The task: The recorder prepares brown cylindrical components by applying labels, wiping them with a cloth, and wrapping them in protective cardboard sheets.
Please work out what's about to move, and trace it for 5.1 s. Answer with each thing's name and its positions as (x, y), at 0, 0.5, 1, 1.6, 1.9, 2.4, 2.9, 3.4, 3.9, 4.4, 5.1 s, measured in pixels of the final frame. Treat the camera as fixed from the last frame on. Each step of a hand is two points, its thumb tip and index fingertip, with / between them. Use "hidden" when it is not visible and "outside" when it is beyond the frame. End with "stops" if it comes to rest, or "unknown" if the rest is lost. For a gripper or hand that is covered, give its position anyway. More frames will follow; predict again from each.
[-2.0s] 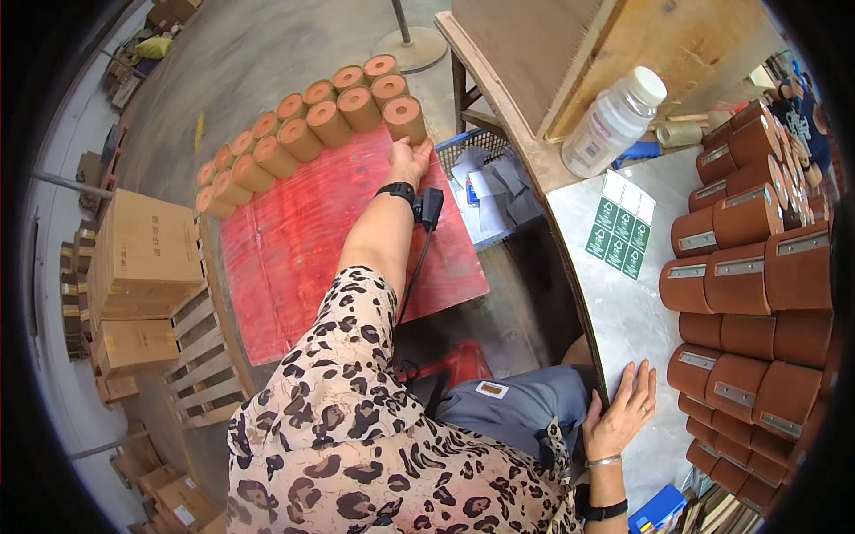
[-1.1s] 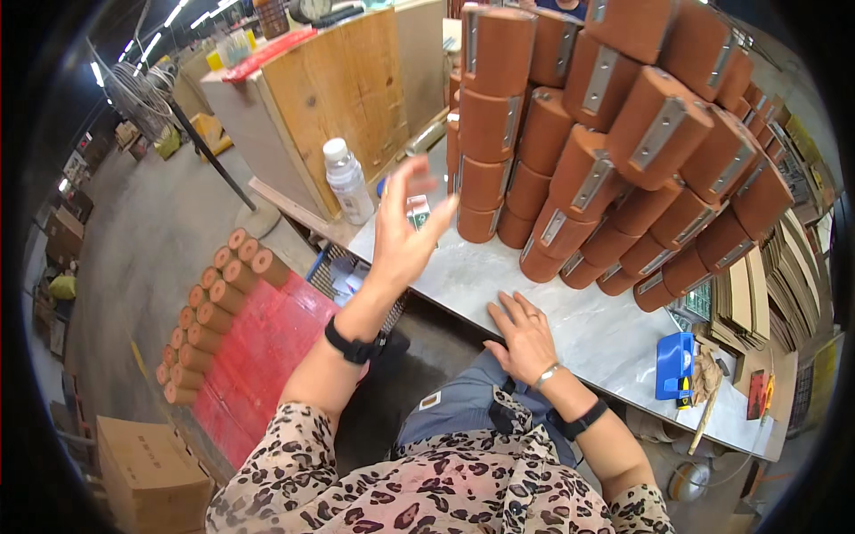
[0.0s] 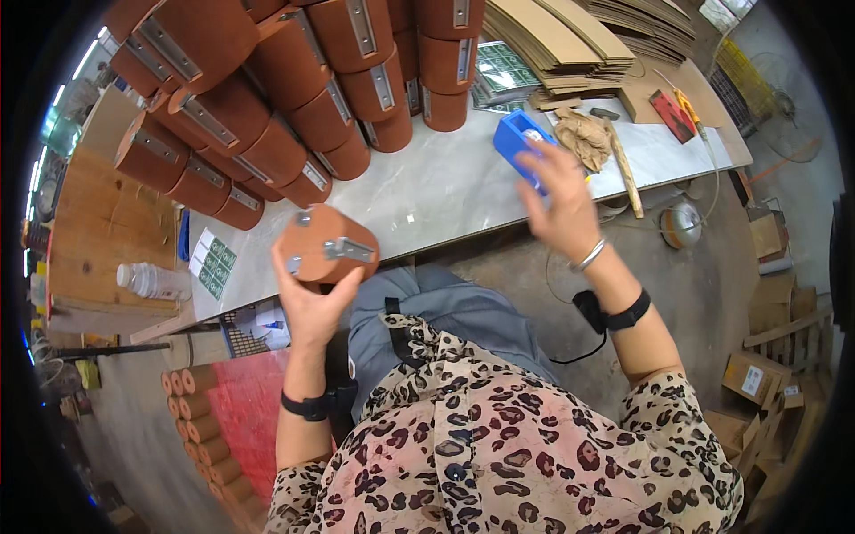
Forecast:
brown cylinder with metal brackets: (329, 248) (406, 205) (403, 194) (407, 200) (404, 204) (402, 203) (408, 200) (396, 207) (397, 206) (404, 198) (413, 194)
crumpled tan cloth: (583, 136) (591, 114) (384, 230) (462, 195) (446, 254) (425, 277) (427, 273) (601, 138) (467, 175) (483, 190) (483, 190)
black and yellow screwdriver: (574, 169) (574, 169) (574, 169) (574, 169) (574, 169) (574, 169) (574, 169) (574, 169) (574, 169) (582, 167) (472, 166)
left hand: (356, 269)/(297, 224) (431, 234)/(382, 181) (437, 231)/(392, 177) (434, 231)/(383, 176) (416, 238)/(379, 203) (413, 238)/(377, 204) (417, 234)/(393, 176) (414, 239)/(402, 185) (417, 237)/(401, 184) (413, 238)/(398, 213) (442, 225)/(378, 172)
right hand: (521, 191)/(522, 163) (581, 122)/(584, 111) (411, 235)/(388, 220) (474, 203)/(459, 171) (455, 265)/(432, 190) (441, 287)/(405, 209) (441, 283)/(407, 210) (600, 126)/(601, 111) (469, 193)/(478, 156) (597, 184)/(591, 155) (515, 163)/(497, 130)

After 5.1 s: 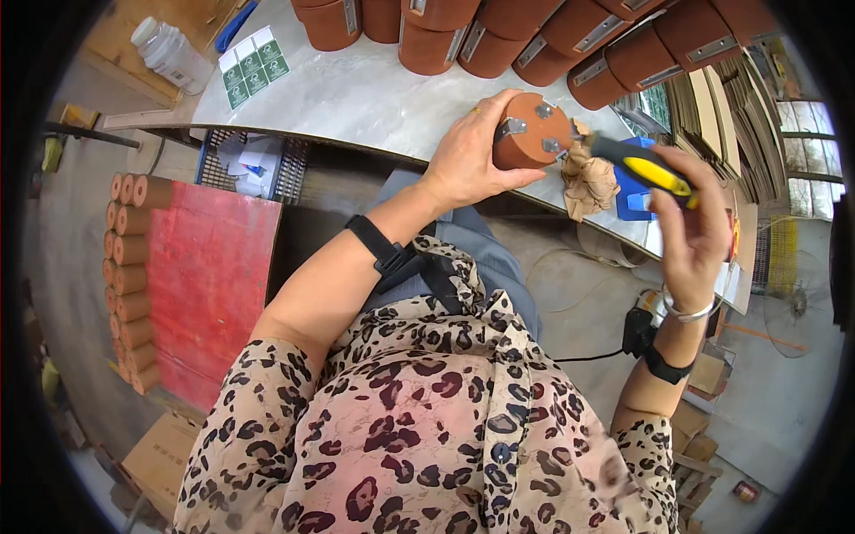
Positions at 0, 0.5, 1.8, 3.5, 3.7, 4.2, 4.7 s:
brown cylinder with metal brackets: (530, 132) (533, 135) (532, 133) (492, 112) (478, 108) (487, 120) (487, 93)
crumpled tan cloth: (588, 179) (588, 179) (588, 179) (588, 179) (588, 179) (566, 93) (512, 226)
black and yellow screwdriver: (639, 163) (580, 125) (568, 91) (682, 235) stops
left hand: (537, 178)/(516, 89) (538, 177)/(521, 91) (536, 174)/(522, 90) (504, 97)/(497, 83) (453, 60)/(484, 78) (446, 69)/(495, 83) (451, 46)/(490, 69)
right hand: (663, 189)/(673, 156) (619, 144)/(614, 107) (559, 76)/(583, 57) (666, 211)/(677, 208) (608, 198)/(631, 181) (539, 111)/(558, 87) (510, 239)/(512, 225)

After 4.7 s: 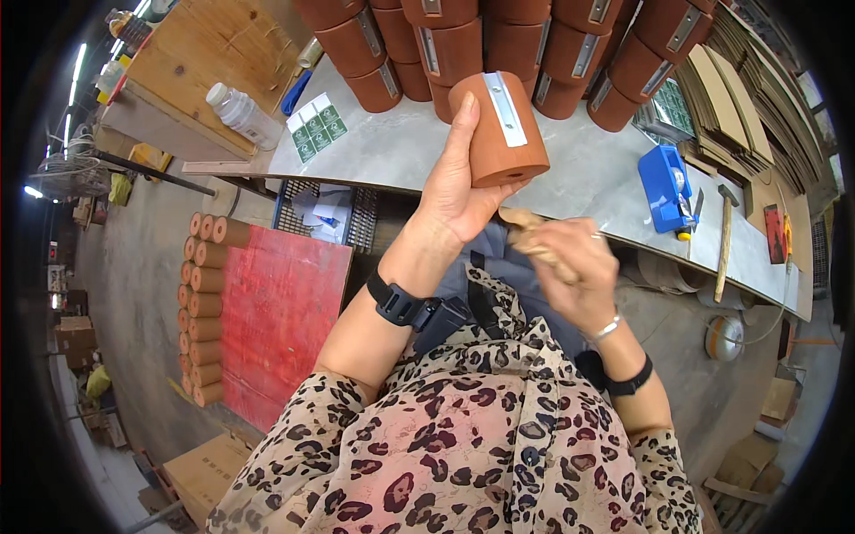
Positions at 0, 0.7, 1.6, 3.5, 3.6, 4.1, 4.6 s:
brown cylinder with metal brackets: (500, 128) (513, 172) (492, 178) (468, 170) (485, 170) (537, 168) (528, 166)
crumpled tan cloth: (537, 240) (621, 144) (595, 196) (624, 177) (631, 191) stops
left hand: (458, 94)/(503, 108) (468, 128)/(521, 144) (444, 142)/(498, 151) (425, 135)/(488, 143) (449, 134)/(492, 138) (490, 157)/(496, 132) (500, 161)/(519, 141)
right hand: (540, 254)/(536, 239) (609, 126)/(618, 114) (588, 178)/(596, 166) (615, 178)/(641, 149) (567, 200)/(600, 157) (521, 198)/(545, 160) (572, 184)/(550, 164)

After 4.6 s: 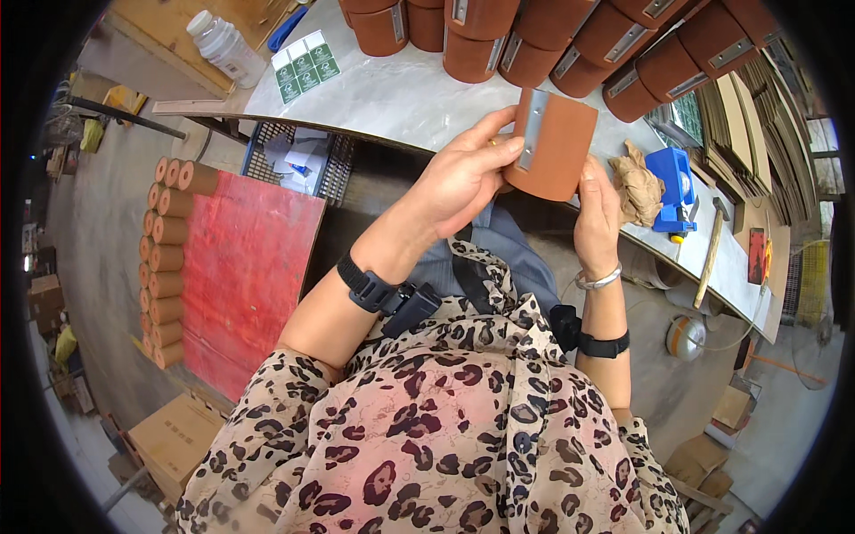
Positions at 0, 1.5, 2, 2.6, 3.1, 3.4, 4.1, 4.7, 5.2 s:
brown cylinder with metal brackets: (549, 144) (553, 120) stops
sheet of green labels: (305, 65) (374, 131) (425, 134) (385, 143) (392, 158) (395, 156) (398, 155) (297, 66) (302, 66)
green FSC label: hidden hidden hidden (439, 134) (444, 152) (445, 154) (448, 159) (513, 149) (481, 140)
left hand: (518, 133)/(537, 115) (402, 168)/(408, 144) (423, 194)/(443, 163) (413, 169)/(422, 144) (427, 184)/(430, 162) (430, 191)/(433, 172) (412, 183)/(417, 161) (322, 81)/(299, 67) (472, 140)/(471, 146)
right hand: (584, 170)/(563, 145) (523, 159)/(513, 148) (499, 160)/(504, 174) (462, 176)/(470, 184) (453, 194)/(457, 171) (457, 191)/(460, 177) (479, 164)/(483, 160) (527, 165)/(533, 161) (482, 167)/(491, 163)

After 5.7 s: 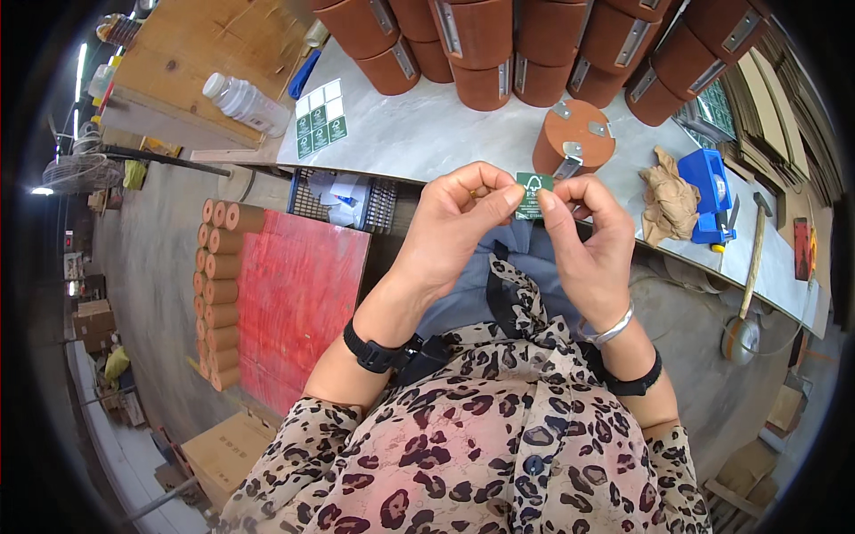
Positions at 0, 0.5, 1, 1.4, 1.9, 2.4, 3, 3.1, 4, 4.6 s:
brown cylinder with metal brackets: (573, 140) (576, 134) (561, 177) (575, 191) (524, 176) (538, 186) (537, 183) (542, 182) (468, 222) (477, 224)
green FSC label: (533, 195) (630, 186) (611, 184) (642, 121) (624, 174) (560, 191) (559, 185) (556, 185) (448, 220) (461, 221)
left hand: (516, 191)/(518, 191) (585, 172)/(558, 105) (552, 147)/(570, 145) (537, 169)/(562, 150) (503, 141)/(541, 140) (503, 139)/(549, 148) (545, 187)/(540, 145) (548, 187)/(547, 142) (438, 216)/(480, 200) (451, 221)/(491, 196)
right hand: (541, 200)/(552, 201) (640, 190)/(638, 200) (618, 191)/(620, 193) (608, 176)/(644, 137) (629, 182)/(633, 185) (569, 185)/(575, 199) (560, 184)/(582, 180) (579, 174)/(608, 158) (744, 121)/(771, 133) (767, 118)/(787, 139)

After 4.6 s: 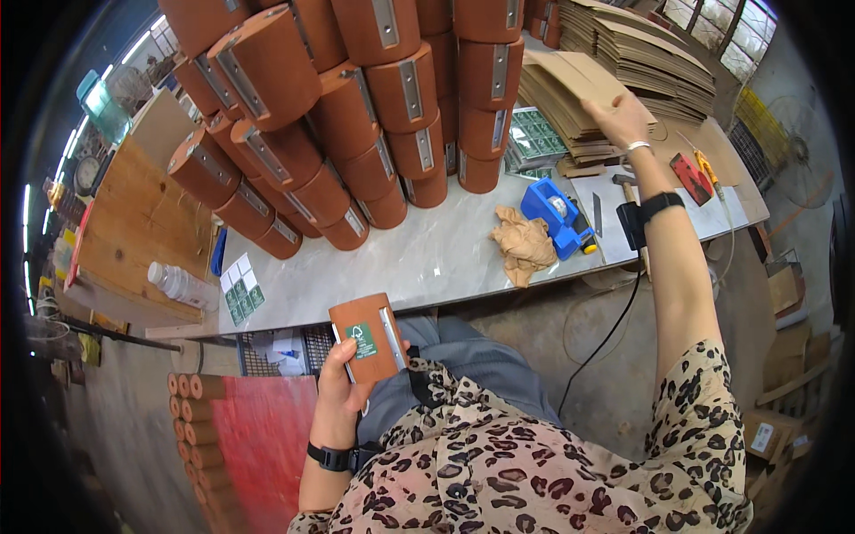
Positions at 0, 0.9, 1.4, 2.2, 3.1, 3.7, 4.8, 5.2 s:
brown cylinder with metal brackets: (369, 338) (394, 333) (455, 334) (397, 296) (446, 276) stops
green FSC label: (361, 340) (389, 336) (454, 352) (418, 303) hidden hidden hidden hidden
cardboard wrapping sheet: (588, 83) (587, 86) (548, 244) (444, 302) (454, 313) (436, 296) (431, 268) (436, 271)
left hand: (350, 343)/(379, 313) (383, 336)/(411, 306) (437, 348)/(468, 299) (413, 308)/(393, 264) (458, 300)/(432, 255) (445, 257)/(439, 254) (424, 257)/(429, 250) (416, 250)/(430, 250)
right hand: (586, 108)/(617, 107) (586, 110)/(620, 105) (574, 331)/(605, 302) (500, 368)/(483, 340) (498, 365)/(485, 336) (477, 292)/(476, 280) (444, 238)/(449, 228) (465, 233)/(457, 227)

